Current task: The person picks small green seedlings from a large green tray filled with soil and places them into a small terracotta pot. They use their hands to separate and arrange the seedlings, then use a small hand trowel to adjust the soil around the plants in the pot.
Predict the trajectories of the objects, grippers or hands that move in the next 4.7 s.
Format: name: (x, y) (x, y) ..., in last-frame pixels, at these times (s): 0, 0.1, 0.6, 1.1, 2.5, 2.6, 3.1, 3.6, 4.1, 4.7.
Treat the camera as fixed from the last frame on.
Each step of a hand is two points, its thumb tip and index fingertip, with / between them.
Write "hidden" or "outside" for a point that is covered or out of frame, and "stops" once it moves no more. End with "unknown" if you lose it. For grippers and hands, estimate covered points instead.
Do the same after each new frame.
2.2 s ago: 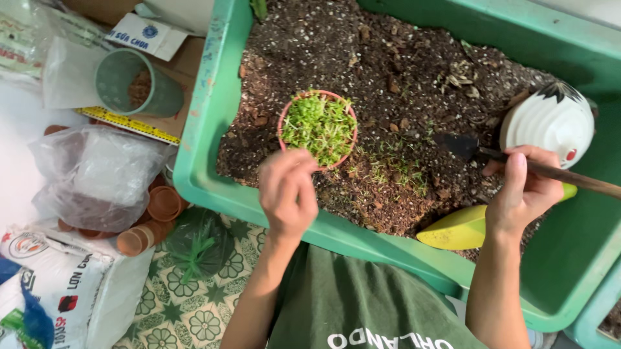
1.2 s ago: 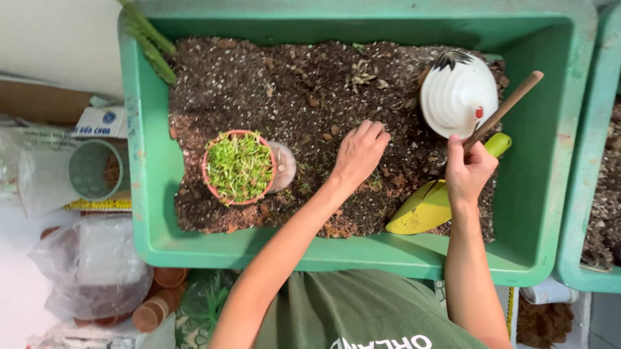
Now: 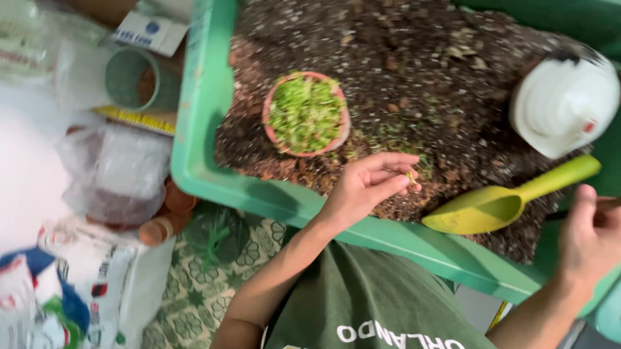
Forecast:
small black trowel with wooden handle: (587, 209) (569, 205) (473, 152) (389, 140) (364, 141) (389, 149) (539, 181) (525, 206) (530, 202) (465, 178)
small green seedling: (411, 176) (391, 173) (272, 119) (265, 137) (271, 137) hidden hidden hidden hidden hidden
left hand: (403, 179)/(415, 160) (385, 178)/(395, 163) (265, 128)/(264, 116) (261, 145)/(255, 131) (266, 143)/(262, 132) (267, 141)/(260, 130) (278, 171)/(276, 167) (329, 166)/(335, 157) (331, 164)/(335, 160) (299, 179)/(296, 173)
right hand: (583, 204)/(576, 211) (585, 194)/(576, 200) (452, 136)/(450, 146) (325, 134)/(331, 133) (300, 137)/(307, 134) (320, 138)/(325, 138) (560, 182)/(543, 181) (502, 192)/(500, 197) (509, 188)/(506, 193) (445, 162)/(447, 161)

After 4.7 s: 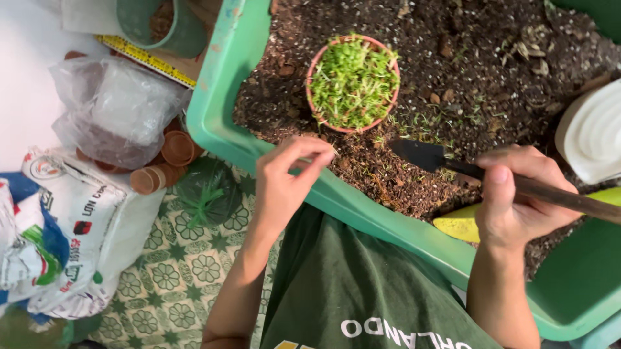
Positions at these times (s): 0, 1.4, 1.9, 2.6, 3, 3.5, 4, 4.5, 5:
small black trowel with wooden handle: (514, 182) (418, 156) (430, 158) (522, 186) (519, 184) (544, 113) (500, 96) stops
small green seedling: (336, 153) (311, 118) (316, 121) hidden hidden hidden hidden hidden hidden
bunch of loose green seedlings: (427, 128) (427, 128) (427, 128) (427, 128) (427, 128) (427, 128) (390, 158) (401, 175) (377, 171)
left hand: (327, 152)/(325, 145) (300, 122)/(306, 108) (299, 134)/(309, 114) (308, 145)/(315, 136) (390, 172)/(393, 163) (401, 161)/(407, 161) (393, 143)/(400, 154) (400, 149)/(420, 166) (383, 147)/(379, 165)
right hand: (497, 162)/(495, 162) (364, 131)/(369, 130) (372, 131)/(376, 130) (503, 188)/(521, 200) (501, 194)/(529, 198) (515, 133)/(536, 137) (443, 168)/(445, 154) (448, 187)/(451, 177) (432, 167)/(427, 155)

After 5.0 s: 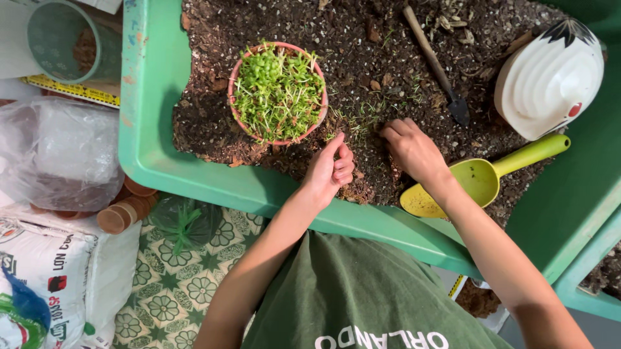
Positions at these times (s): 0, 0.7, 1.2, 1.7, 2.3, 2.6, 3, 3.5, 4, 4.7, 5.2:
bunch of loose green seedlings: (339, 163) (353, 168) (326, 165) (339, 155) (299, 167) (308, 166) (310, 163) (276, 167) (313, 162) (255, 173) (286, 168)
left hand: (340, 136)/(339, 156) (356, 142)/(362, 158) (328, 144)/(341, 142) (332, 127)/(363, 138) (301, 142)/(299, 163) (307, 141)/(323, 141) (306, 139)/(317, 150) (268, 141)/(277, 150) (299, 140)/(317, 148) (243, 134)/(245, 160) (277, 141)/(288, 159)
right hand: (392, 147)/(385, 135) (398, 138)/(400, 120) (373, 134)/(366, 124) (390, 129)/(388, 119) (344, 123)/(337, 107) (351, 120)/(349, 111) (352, 134)/(348, 119) (346, 141)/(343, 127) (325, 176)/(322, 164) (332, 167)/(325, 163) (330, 164)/(327, 156)

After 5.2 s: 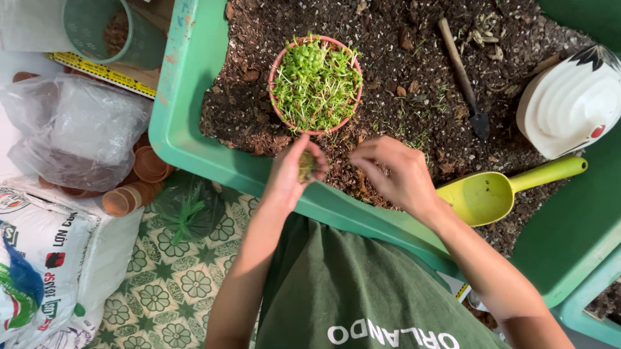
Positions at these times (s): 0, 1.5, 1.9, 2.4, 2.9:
bunch of loose green seedlings: (306, 166) (346, 161) (349, 161) (356, 163) (356, 163)
left hand: (305, 138)/(314, 156) (355, 136)/(355, 153) (359, 134)/(355, 153) (366, 138)/(374, 152) (365, 138)/(369, 153)
right hand: (357, 165)/(355, 157) (391, 159)/(392, 148) stops

